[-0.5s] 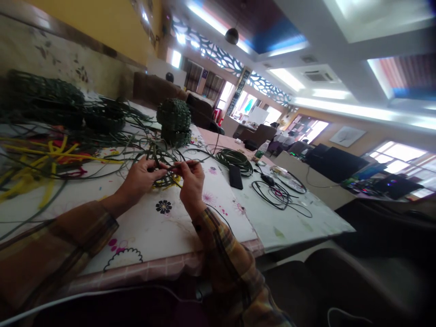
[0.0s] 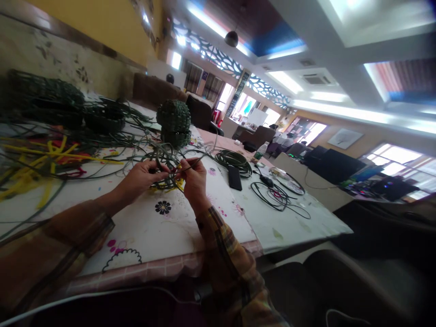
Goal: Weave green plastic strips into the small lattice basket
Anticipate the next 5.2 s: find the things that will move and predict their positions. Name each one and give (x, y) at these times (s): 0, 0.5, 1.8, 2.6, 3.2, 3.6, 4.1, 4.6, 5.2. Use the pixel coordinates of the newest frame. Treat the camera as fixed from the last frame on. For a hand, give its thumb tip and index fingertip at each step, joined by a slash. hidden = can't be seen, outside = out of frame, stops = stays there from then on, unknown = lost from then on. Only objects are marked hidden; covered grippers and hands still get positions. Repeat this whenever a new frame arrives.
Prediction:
long green plastic strip: (206, 155) (205, 169) (207, 166) (221, 196) (218, 198) stops
left hand: (173, 174)/(168, 172) (169, 170)/(164, 168) (171, 168)/(166, 170) (176, 173)/(171, 176) (170, 168)/(166, 171) (169, 168)/(165, 170) (162, 166)/(160, 160) (162, 170)/(158, 169) (168, 166)/(165, 170)
right hand: (180, 156)/(185, 163) (167, 168)/(168, 169) (178, 162)/(176, 170) (173, 162)/(172, 168) (164, 168)/(162, 170) (167, 173)/(168, 172) (173, 169)/(173, 178) (173, 168)/(174, 176) (169, 169)/(169, 175)

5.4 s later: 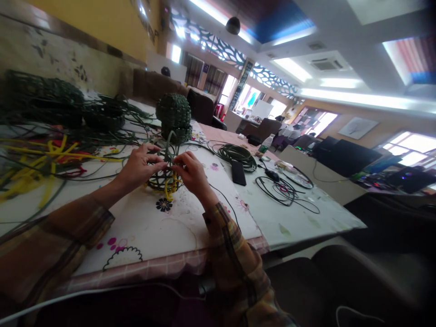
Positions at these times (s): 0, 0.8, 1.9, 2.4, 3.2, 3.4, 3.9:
long green plastic strip: (223, 194) (206, 164) (222, 189) (222, 192) (217, 181) stops
left hand: (169, 163)/(164, 167) (167, 166)/(163, 168) (174, 177)/(171, 177) (172, 169)/(169, 172) (167, 162)/(166, 168) (170, 165)/(167, 171) unknown
right hand: (172, 165)/(173, 166) (177, 172)/(180, 179) (180, 164)/(181, 172) (178, 161)/(179, 167) (173, 164)/(171, 168) (172, 163)/(174, 171) (174, 161)/(175, 171)

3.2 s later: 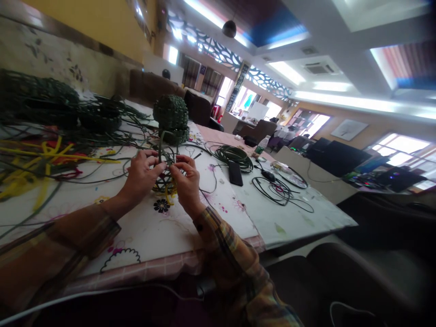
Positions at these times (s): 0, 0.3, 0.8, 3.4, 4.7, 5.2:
right hand: (171, 165)/(169, 169) (170, 164)/(172, 171) (172, 162)/(172, 172) (176, 161)/(171, 166) (173, 158)/(172, 162) (177, 160)/(174, 157)

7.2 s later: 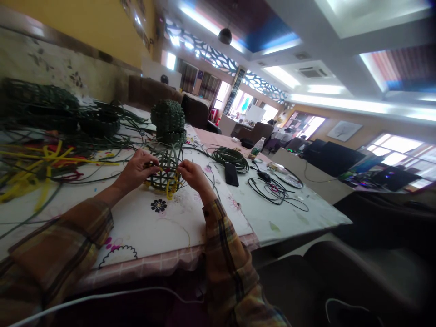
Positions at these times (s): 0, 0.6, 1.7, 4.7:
small green and yellow lattice basket: (165, 174) (166, 175) (167, 176) (177, 165)
left hand: (160, 168)/(159, 165) (165, 168)/(164, 166) (173, 162)/(176, 159) unknown
right hand: (178, 169)/(180, 172) (177, 168)/(180, 172) (173, 169)/(176, 173) (197, 154)/(201, 163)

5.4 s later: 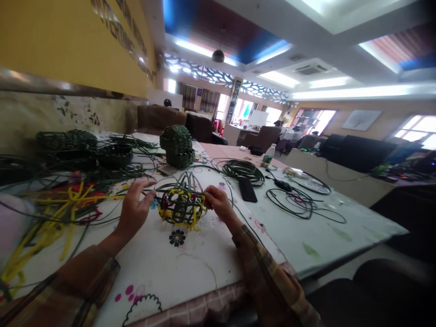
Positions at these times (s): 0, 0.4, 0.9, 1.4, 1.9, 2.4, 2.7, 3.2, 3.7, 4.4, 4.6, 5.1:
small green and yellow lattice basket: (182, 205) (186, 199) (182, 198) (183, 197) (185, 198) (186, 199) (187, 198) (185, 198) (183, 199) (188, 193) (186, 196) (186, 191)
long green plastic strip: (230, 191) (246, 211) (245, 210) (250, 210) (251, 211) (250, 210) (250, 210) (250, 210) (249, 212) (254, 217) stops
left hand: (155, 190)/(156, 186) (167, 199)/(163, 199) (161, 200)/(158, 199) (160, 197)/(152, 195) (162, 194)/(160, 198) (168, 202)/(164, 201) (166, 201)/(164, 202) (166, 200)/(162, 198) (169, 200)/(167, 203) (167, 203)/(169, 193) (169, 203)/(170, 197) (191, 207)/(185, 206)
right hand: (202, 192)/(205, 198) (205, 189)/(208, 195) (201, 193)/(203, 198) (204, 190)/(206, 195) (207, 189)/(209, 194) (206, 189)/(208, 195) (207, 189)/(209, 194) (205, 190)/(207, 195) (202, 193)/(204, 198) (209, 186)/(211, 193) (206, 188)/(207, 194) (199, 193)/(200, 200)

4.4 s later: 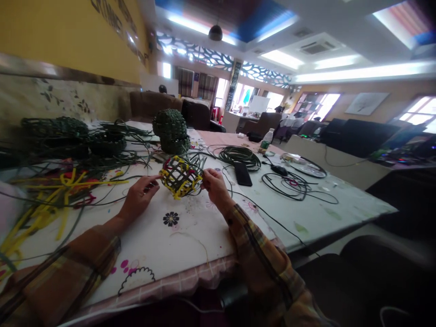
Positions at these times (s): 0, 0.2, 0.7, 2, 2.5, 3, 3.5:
left hand: (160, 185)/(162, 177) (162, 186)/(163, 180) (183, 188)/(178, 189) (178, 186)/(182, 186) (183, 189)/(185, 188) (184, 191)/(179, 188) (179, 196)/(180, 197)
right hand: (201, 168)/(204, 176) (198, 170)/(199, 176) (191, 175)/(192, 182) (194, 174)/(194, 179) (195, 172)/(198, 178) (189, 178)/(195, 188) (183, 183)/(192, 193)

